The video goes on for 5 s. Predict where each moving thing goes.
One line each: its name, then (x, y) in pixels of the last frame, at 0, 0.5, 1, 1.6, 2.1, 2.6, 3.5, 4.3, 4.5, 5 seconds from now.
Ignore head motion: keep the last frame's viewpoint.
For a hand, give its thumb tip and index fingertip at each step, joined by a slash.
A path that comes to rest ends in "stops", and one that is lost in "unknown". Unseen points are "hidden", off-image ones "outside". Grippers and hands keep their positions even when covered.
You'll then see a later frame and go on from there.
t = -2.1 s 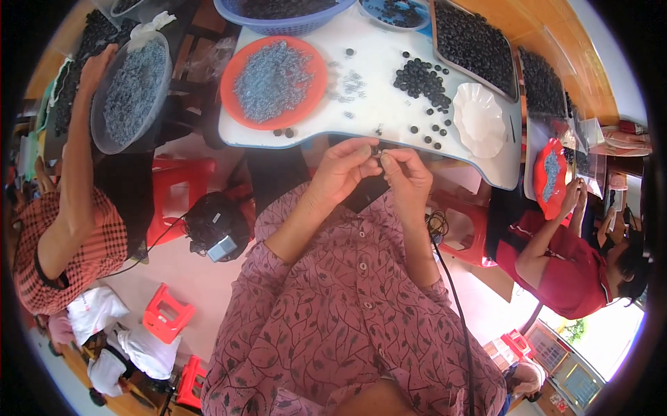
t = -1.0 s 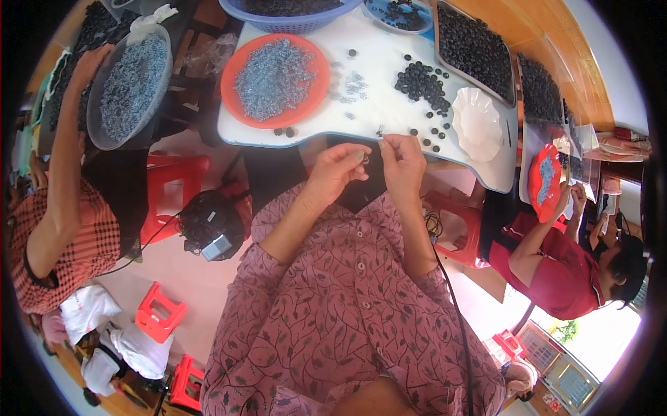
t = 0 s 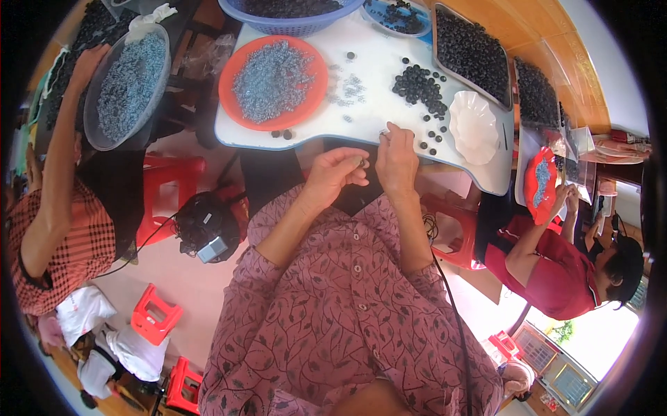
black round cap: (379, 146) (381, 151) (375, 154) (377, 156) (373, 157) (373, 157) (369, 159) (366, 161) (366, 161) (361, 158)
right hand: (385, 138)/(389, 128) (386, 151)/(385, 144) (380, 156)/(379, 150) (382, 159)/(380, 150) (374, 163)/(376, 155) (373, 163)/(377, 157) (371, 164)/(376, 158) (371, 166)/(375, 159) (367, 166)/(372, 161) (361, 171)/(365, 167)

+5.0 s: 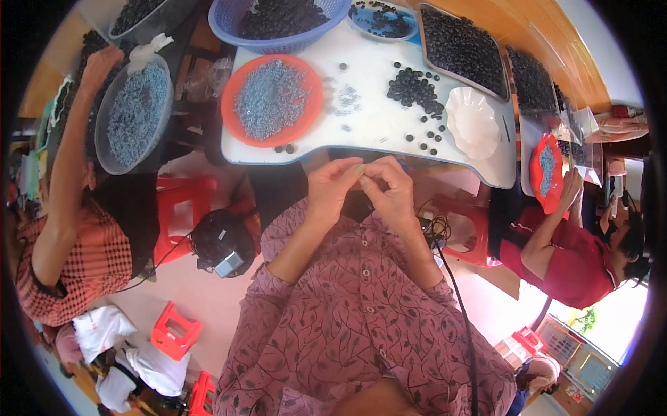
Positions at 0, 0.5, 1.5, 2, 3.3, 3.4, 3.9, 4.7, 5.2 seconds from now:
left hand: (358, 168)/(360, 160) (346, 160)/(355, 151) (368, 176)/(369, 159) (366, 179)/(367, 166) (323, 63)/(315, 58) (355, 105)/(352, 102) (379, 143)/(378, 142) (393, 140)/(389, 139) (417, 123)/(418, 117)
right hand: (364, 177)/(367, 172) (378, 172)/(378, 162) (378, 170)/(375, 161) (377, 171)/(370, 169) (377, 164)/(376, 164) (382, 162)/(381, 161) (390, 158)/(388, 155) (402, 157)/(402, 154) (401, 160)/(401, 157)

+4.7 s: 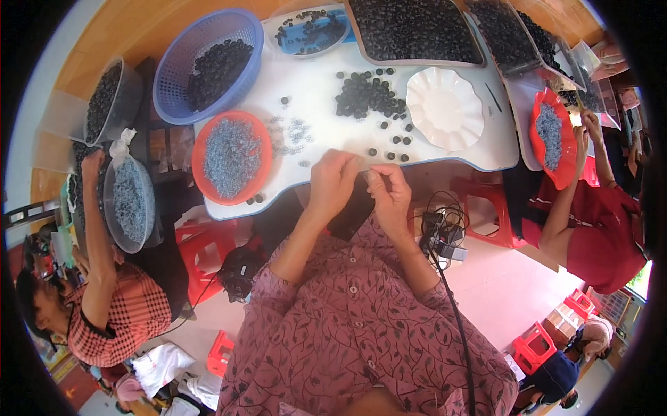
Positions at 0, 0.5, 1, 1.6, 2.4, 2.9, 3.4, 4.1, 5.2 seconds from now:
black round cap: (384, 125) (384, 125) (369, 141) (337, 169) (343, 183) (345, 191) (345, 189) (344, 186) (333, 184)
small blue-grey insert: hidden hidden (372, 173) (361, 176) (349, 181) hidden hidden hidden hidden
left hand: (356, 160)/(354, 158) (381, 131)/(381, 124) (369, 145)/(372, 135) (329, 169)/(339, 158) (339, 182)/(346, 173) (342, 190)/(348, 182) unknown
right hand: (371, 174)/(371, 170) (373, 175)/(373, 172) (376, 176)/(376, 174) (366, 180)/(367, 176) (354, 187)/(353, 181) (351, 192)/(351, 190) (389, 144)/(390, 137) (398, 124)/(399, 121) (348, 175)/(345, 163)

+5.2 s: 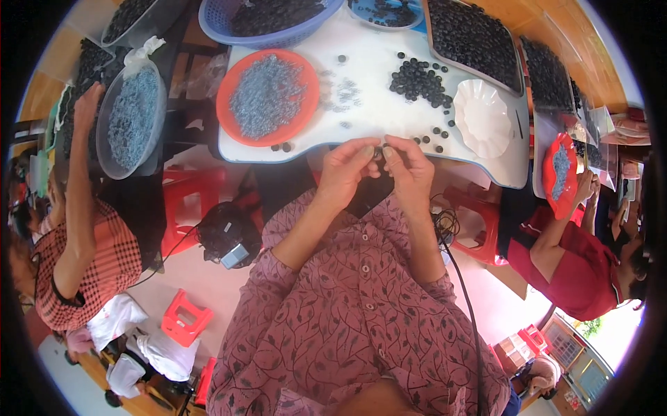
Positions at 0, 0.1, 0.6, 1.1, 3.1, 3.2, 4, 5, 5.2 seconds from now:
black round cap: (376, 153) (375, 153) (375, 154) (376, 155) (368, 157) (369, 158) (359, 157) hidden hidden
black round cap: (384, 148) (381, 149) (379, 149) (381, 148) (370, 157) (371, 158) (359, 157) hidden hidden
left hand: (369, 149)/(379, 142) (368, 150)/(378, 142) (367, 150)/(377, 142) (367, 151)/(378, 143) (364, 155)/(371, 148) (364, 156)/(370, 149) (352, 153)/(359, 147) (361, 155)/(365, 157) (357, 141)/(360, 142)
right hand: (389, 149)/(387, 138) (386, 152)/(387, 141) (385, 152)/(383, 143) (386, 150)/(384, 141) (377, 161)/(377, 154) (375, 162)/(376, 155) (379, 166)/(376, 152) (371, 163)/(372, 159) (376, 158)/(379, 153)

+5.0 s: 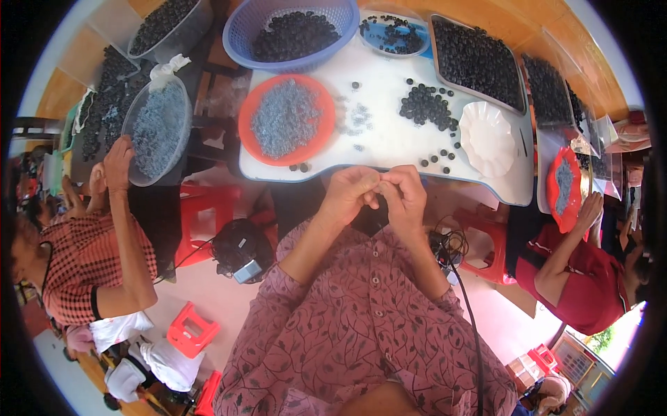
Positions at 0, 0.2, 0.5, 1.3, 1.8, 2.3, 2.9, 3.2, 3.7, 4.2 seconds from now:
black round cap: hidden hidden hidden hidden hidden hidden (421, 122) (421, 122) (403, 144) (393, 170)
left hand: (374, 175)/(377, 178) (370, 162)/(372, 163) (323, 80)/(322, 83) (410, 131)/(408, 127) (417, 131)/(408, 129) (409, 162)/(404, 165) (414, 132)/(412, 124) (417, 133)/(413, 123) (401, 145)/(401, 139) (384, 167)/(395, 161)
right hand: (382, 182)/(383, 179) (387, 178)/(389, 174) (390, 180)/(389, 176) (421, 163)/(423, 159) (421, 167)/(424, 162) (413, 169)/(414, 159) (415, 173)/(416, 170) (413, 175)/(415, 173) (409, 177)/(412, 174) (408, 178)/(408, 172)

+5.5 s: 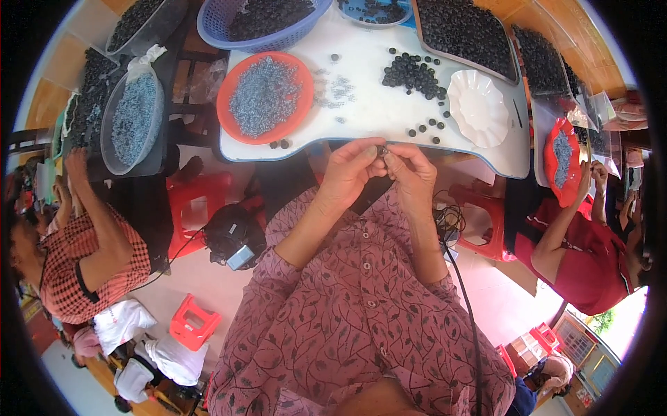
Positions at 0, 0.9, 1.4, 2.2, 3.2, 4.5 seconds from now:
black round cap: (380, 151) (375, 159) (374, 156) (367, 149) (366, 149) (365, 156)
black round cap: hidden hidden hidden (377, 144) (375, 147) (368, 156)
left hand: (371, 150)/(381, 140) (368, 157)/(377, 149) (365, 152)/(375, 145) (358, 147)/(368, 138) (357, 148)/(368, 140) (359, 155)/(366, 148)
right hand: (389, 157)/(389, 150) (390, 147)/(390, 146) (410, 97)/(415, 94) (382, 146)/(379, 130) (380, 152)/(385, 137) (371, 162)/(379, 134)

